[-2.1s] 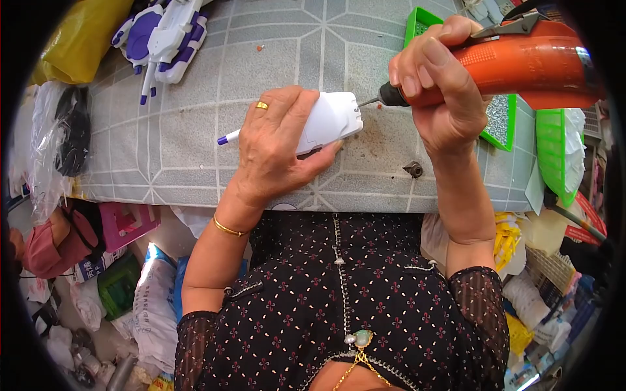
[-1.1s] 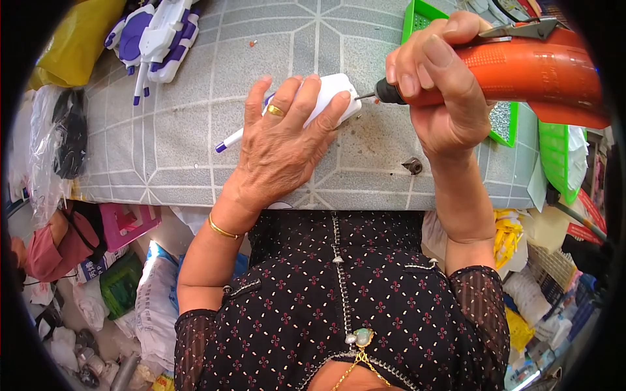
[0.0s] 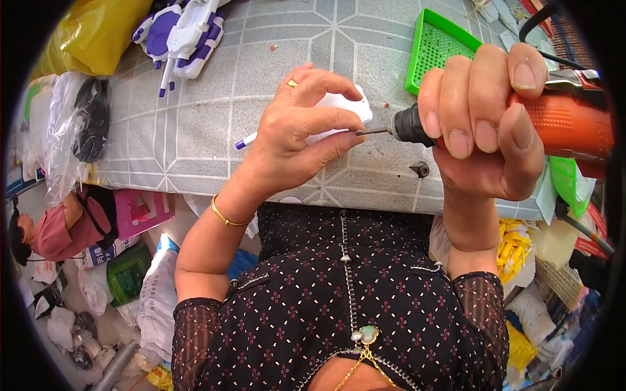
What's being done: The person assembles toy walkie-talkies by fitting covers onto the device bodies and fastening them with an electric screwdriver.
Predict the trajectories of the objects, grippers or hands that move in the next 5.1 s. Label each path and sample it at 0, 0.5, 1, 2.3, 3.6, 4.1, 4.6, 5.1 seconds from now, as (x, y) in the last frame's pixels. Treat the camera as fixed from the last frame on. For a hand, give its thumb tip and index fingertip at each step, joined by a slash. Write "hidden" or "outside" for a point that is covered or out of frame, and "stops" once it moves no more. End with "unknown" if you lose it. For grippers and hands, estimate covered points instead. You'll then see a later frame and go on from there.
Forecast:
orange electric screwdriver: (538, 123) (542, 130) (553, 132) (572, 102) (565, 94) (529, 81) (509, 69) (493, 64)
left hand: (355, 143)/(357, 126) (364, 147)/(362, 135) (353, 129)/(351, 125) (435, 62)/(417, 42) (339, 139)/(320, 91) (341, 141)/(322, 93) (345, 142)/(327, 95) (339, 142)/(321, 95)
right hand: (525, 124)/(528, 76) (530, 133)/(531, 84) (543, 140)/(546, 93) (538, 62)/(548, 64) (534, 60)/(540, 56) (480, 67)/(487, 39) (452, 54)/(460, 32) (430, 49)/(443, 35)

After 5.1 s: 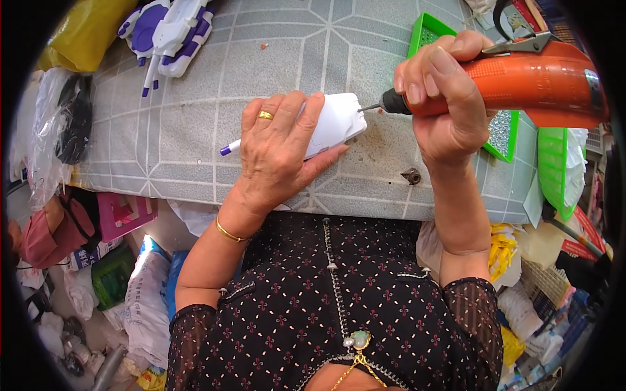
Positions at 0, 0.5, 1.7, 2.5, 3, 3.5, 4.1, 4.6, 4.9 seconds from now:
orange electric screwdriver: (507, 84) (499, 103) (513, 111) (519, 103) (513, 105) (507, 107) (503, 102) (501, 110) (490, 82)
left hand: (335, 148)/(319, 99) (356, 152)/(336, 101) (330, 143)/(314, 98) (333, 146)/(321, 101) (334, 147)/(321, 100) (329, 146)/(320, 98) (335, 147)/(321, 98) (336, 148)/(323, 98) (341, 148)/(326, 94)
right hand: (446, 62)/(459, 48) (449, 80)/(464, 77) (439, 88)/(459, 71) (440, 69)/(466, 45) unknown

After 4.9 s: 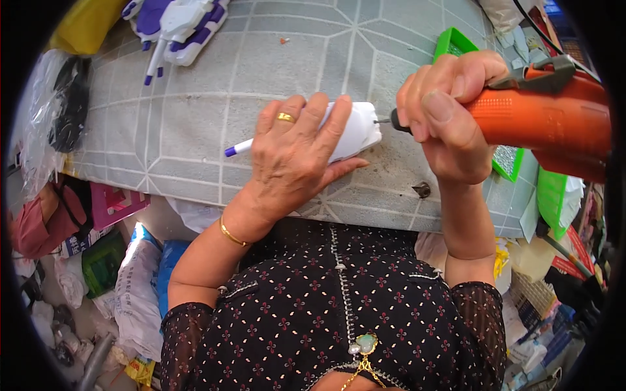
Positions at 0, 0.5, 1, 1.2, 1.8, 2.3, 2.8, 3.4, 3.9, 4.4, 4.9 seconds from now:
orange electric screwdriver: (514, 117) hidden (608, 218) (601, 265) stops
white and purple toy walkie-talkie: (329, 132) (211, 150) (202, 195) hidden hidden hidden hidden hidden hidden hidden hidden
white and purple toy walkie-talkie: (186, 15) (186, 15) (170, 20) (214, 4) (206, 16) (214, 130) (309, 101) (340, 112) (346, 124) (338, 124) (340, 119)
white plastic battery cover: hidden hidden hidden hidden hidden hidden (517, 71) (504, 198) (385, 143) (381, 154) (357, 154)
white plastic bag: hidden (196, 212) (196, 212) (196, 212) (202, 206) (178, 233) stops
left hand: (350, 157)/(343, 102) (239, 155)/(195, 117) (191, 185)/(198, 187) (213, 171)/(194, 163) (159, 200)/(153, 200) (206, 177)/(213, 105) (295, 93)/(333, 85) (361, 163)/(351, 75) (356, 187)/(345, 81) (320, 153)/(349, 83) (317, 135)/(347, 89)
right hand: (421, 103)/(457, 86) (544, 47)/(551, 37) outside outside (237, 20)/(212, 6) (227, 192)/(233, 166) (521, 81)/(524, 78) (524, 212)/(517, 207) (399, 172)/(411, 127) (410, 179)/(401, 156) (373, 193)/(372, 164)

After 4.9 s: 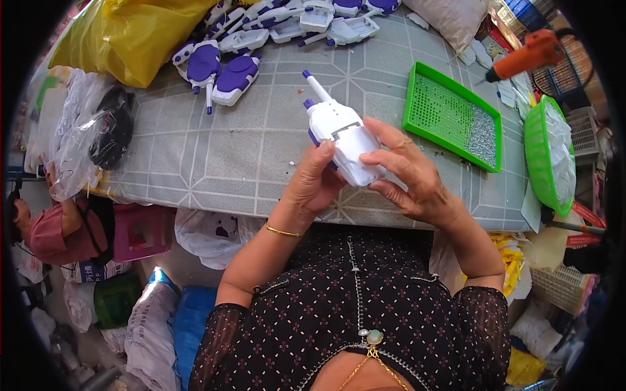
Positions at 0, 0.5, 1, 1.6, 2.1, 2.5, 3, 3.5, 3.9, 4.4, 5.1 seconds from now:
orange electric screwdriver: (524, 57) (524, 57) (524, 57) (524, 57) (524, 57) (524, 57) (524, 57) (524, 57) (545, 67) (530, 74) (505, 72)
white and purple toy walkie-talkie: (344, 142) (351, 150) (327, 139) (335, 134) (352, 141) (346, 134) (345, 133) (348, 141) stops
white plastic battery cover: (356, 152) (358, 166) (347, 157) (355, 146) (361, 138) (356, 130) (353, 129) (362, 138) (364, 135) (366, 139) (367, 139)
left hand: (329, 142)/(347, 120) (326, 146)/(359, 132) (293, 143)/(320, 130) (324, 132)/(344, 122) (361, 164)/(356, 125) (357, 153)/(349, 118) (353, 149)/(344, 114) (355, 157)/(350, 120) (358, 158)/(353, 116) (361, 162)/(357, 119) (361, 161)/(358, 119)
right hand: (373, 184)/(366, 154) (377, 194)/(367, 159) (344, 184)/(347, 150) (336, 155)/(341, 130) (358, 150)/(367, 134) (353, 145)/(362, 127) (357, 142)/(362, 127) (475, 92)/(506, 72) (494, 29)/(498, 29) (476, 54)/(475, 60) (475, 63)/(477, 69)

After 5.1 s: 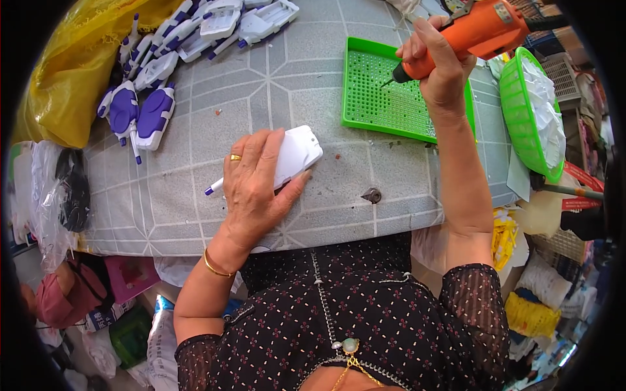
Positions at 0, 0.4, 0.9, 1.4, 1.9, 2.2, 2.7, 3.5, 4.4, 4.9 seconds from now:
orange electric screwdriver: (460, 41) (472, 68) (444, 69) (444, 86) (444, 100) (428, 88) (387, 56) hidden (548, 162) (548, 162)
white and purple toy walkie-talkie: (281, 161) (280, 160) (280, 160) (280, 159) (280, 159) (281, 159) (280, 154) (181, 263) hidden hidden
white and purple toy walkie-talkie: (155, 117) (155, 117) (155, 117) (155, 117) (155, 117) (155, 117) (155, 117) (155, 117) (214, 203) (222, 175)
left hand: (299, 175)/(281, 131) (301, 174)/(282, 131) (301, 176)/(284, 131) (301, 177)/(284, 131) (301, 177)/(284, 130) (301, 178)/(285, 131) (309, 174)/(295, 128) (167, 255)/(185, 250) (228, 241)/(208, 177) (187, 162)/(237, 142)
right hand: (420, 24)/(425, 30) (442, 40)/(438, 61) (370, 59)/(380, 81) (374, 73)/(385, 93) (370, 89)/(386, 104) (352, 88)/(372, 96) (304, 82)/(327, 80) (219, 73)/(200, 57) (250, 193)/(248, 158) (465, 173)/(457, 169)

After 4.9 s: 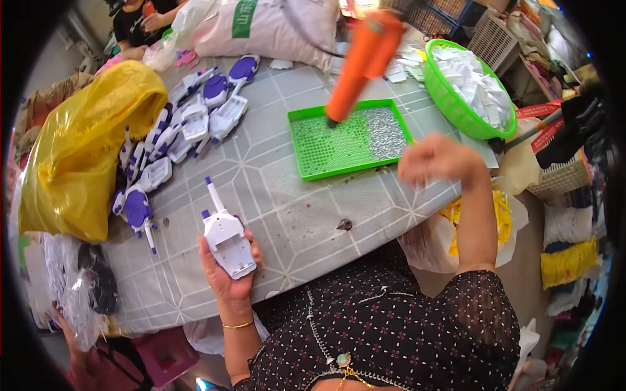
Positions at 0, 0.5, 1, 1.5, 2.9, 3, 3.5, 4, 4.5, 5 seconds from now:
orange electric screwdriver: (362, 64) (362, 64) (362, 64) (362, 64) (362, 64) (362, 64) (362, 64) (362, 64) (362, 64) (505, 110)
white and purple toy walkie-talkie: (229, 245) (226, 239) (250, 228) (257, 226) (249, 231) (250, 231) (247, 228) (247, 222) (267, 221) (258, 227)
white plastic battery cover: hidden hidden (307, 234) (259, 226) (258, 238) (258, 238) (254, 234) (256, 224) (276, 212) (272, 216)
left hand: (200, 236)/(233, 216) (196, 232)/(228, 208) (211, 237)/(238, 209) (214, 239)/(233, 210) (238, 249)/(223, 216) (239, 249)/(224, 216) (243, 246)/(223, 212) (240, 247)/(226, 222) (285, 233)/(263, 203) (281, 231)/(260, 205)
right hand: (408, 178)/(402, 178) (404, 73)/(398, 68) (316, 232)/(300, 209) (281, 240)/(253, 225) (279, 253)/(257, 226) (279, 252)/(257, 226) (274, 250)/(256, 225) (276, 236)/(254, 210) (297, 221)/(283, 197) (483, 123)/(519, 129)

